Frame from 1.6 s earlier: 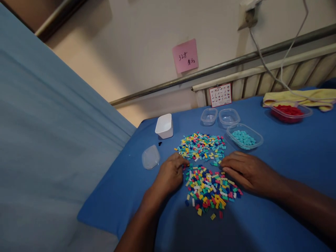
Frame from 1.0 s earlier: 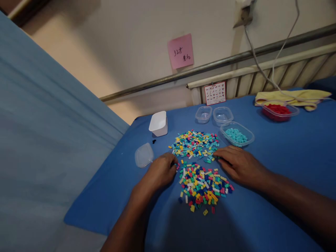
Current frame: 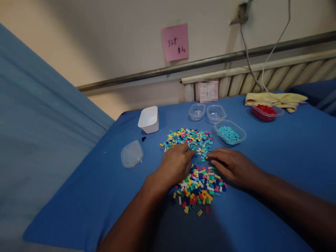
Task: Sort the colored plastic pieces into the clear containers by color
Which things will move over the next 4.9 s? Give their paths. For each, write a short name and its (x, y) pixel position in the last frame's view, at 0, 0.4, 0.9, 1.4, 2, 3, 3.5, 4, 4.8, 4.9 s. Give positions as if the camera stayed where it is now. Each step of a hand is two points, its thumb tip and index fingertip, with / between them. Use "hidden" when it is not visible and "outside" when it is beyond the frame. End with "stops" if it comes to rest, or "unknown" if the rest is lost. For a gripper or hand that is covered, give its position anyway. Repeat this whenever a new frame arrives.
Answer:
left hand: (189, 160)/(193, 158) (192, 164)/(196, 162) (187, 153)/(190, 152) (185, 147)/(186, 146) (192, 154)/(195, 153) (195, 155)/(196, 155) (198, 159)/(198, 159) (198, 154)/(202, 155) (179, 141)/(182, 138) (174, 139)/(176, 136)
right hand: (212, 164)/(205, 161) (215, 164)/(203, 162) (216, 162)/(206, 161) (208, 164)/(205, 166) (210, 153)/(207, 155) (212, 155)/(209, 158) (203, 155)/(201, 154) (199, 154)/(199, 151) (229, 127)/(221, 126) (221, 134)/(214, 134)

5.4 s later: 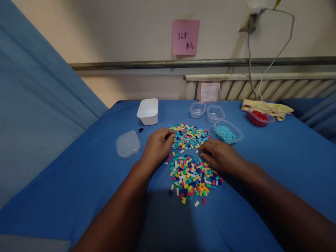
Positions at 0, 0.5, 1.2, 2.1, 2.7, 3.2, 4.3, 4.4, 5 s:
small turquoise plastic piece: hidden hidden hidden hidden hidden hidden (214, 133) (227, 123) hidden
left hand: (173, 136)/(175, 137) (178, 154)/(184, 156) (174, 149)/(178, 147) (171, 149)/(176, 148) (175, 152)/(178, 153) (177, 150)/(178, 152) (196, 145)/(197, 140) (194, 143)/(195, 138) (186, 147)/(193, 141)
right hand: (202, 154)/(200, 155) (204, 155)/(202, 157) (227, 131)/(224, 128) (205, 150)/(198, 151) (206, 155)/(201, 156) (206, 156)/(200, 156) (218, 138)/(214, 137) (227, 128)/(223, 126) (210, 144)/(200, 141)

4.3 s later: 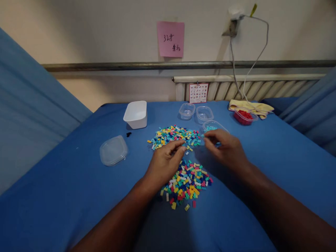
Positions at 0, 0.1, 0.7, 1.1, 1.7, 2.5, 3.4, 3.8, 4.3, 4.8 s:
small turquoise plastic piece: (203, 135) (214, 125) hidden hidden hidden hidden hidden hidden hidden hidden
left hand: (186, 149)/(187, 143) (183, 147)/(185, 142) (176, 151)/(183, 144) (178, 152)/(185, 143) (169, 154)/(177, 152) (163, 155)/(174, 153) (167, 161)/(178, 163) (158, 147)/(164, 146) (154, 160)/(157, 161) (157, 160)/(159, 160)
right hand: (206, 140)/(203, 139) (215, 129)/(211, 128) (200, 146)/(190, 144) (202, 148)/(191, 145) (197, 156)/(181, 152) (200, 158)/(181, 151) (198, 155)/(190, 153) (188, 154)/(184, 155) (181, 155)/(179, 160) (192, 156)/(187, 157)

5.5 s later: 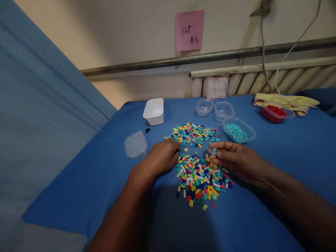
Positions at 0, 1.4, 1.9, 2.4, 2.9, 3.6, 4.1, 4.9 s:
left hand: (176, 154)/(179, 155) (207, 156)/(216, 147) (181, 134)/(184, 129) (172, 133)/(173, 131) (171, 144)/(172, 146) (181, 151)/(187, 147) (185, 153)/(189, 153) (189, 146)/(190, 147)
right hand: (214, 153)/(211, 147) (216, 153)/(210, 147) (250, 132)/(234, 130) (235, 138)/(225, 138) (211, 163)/(200, 162) (221, 146)/(209, 138) (216, 146)/(208, 142) (212, 151)/(207, 152)

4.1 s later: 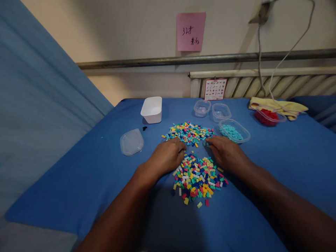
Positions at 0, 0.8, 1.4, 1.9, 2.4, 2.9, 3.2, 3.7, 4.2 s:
left hand: (181, 152)/(185, 153) (185, 146)/(187, 146) (186, 148)/(186, 152) (194, 145)/(198, 145) (204, 149)/(200, 145) (184, 136)/(187, 134) (180, 134)/(183, 132) stops
right hand: (212, 147)/(204, 142) (208, 151)/(203, 152) unknown

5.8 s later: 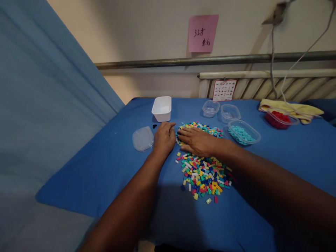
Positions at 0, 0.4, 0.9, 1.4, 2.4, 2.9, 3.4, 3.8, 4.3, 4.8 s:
pile of mixed colored plastic pieces: (198, 133) (197, 135) (198, 135) (208, 129) stops
left hand: (172, 128)/(177, 124) (174, 129)/(179, 125) (192, 139)/(197, 132) (196, 150)/(206, 150) (187, 134)/(192, 131) (190, 145)/(193, 144) (191, 147)/(194, 146) (191, 143)/(193, 143) (218, 144)/(213, 143) (219, 143)/(213, 147)
right hand: (181, 148)/(176, 137) (206, 155)/(198, 144) (208, 157)/(202, 143) (224, 152)/(212, 143) (222, 147)/(216, 145) (217, 149)/(215, 154) (218, 150)/(214, 153) (244, 132)/(238, 130) (217, 150)/(212, 140) (217, 149)/(216, 147)

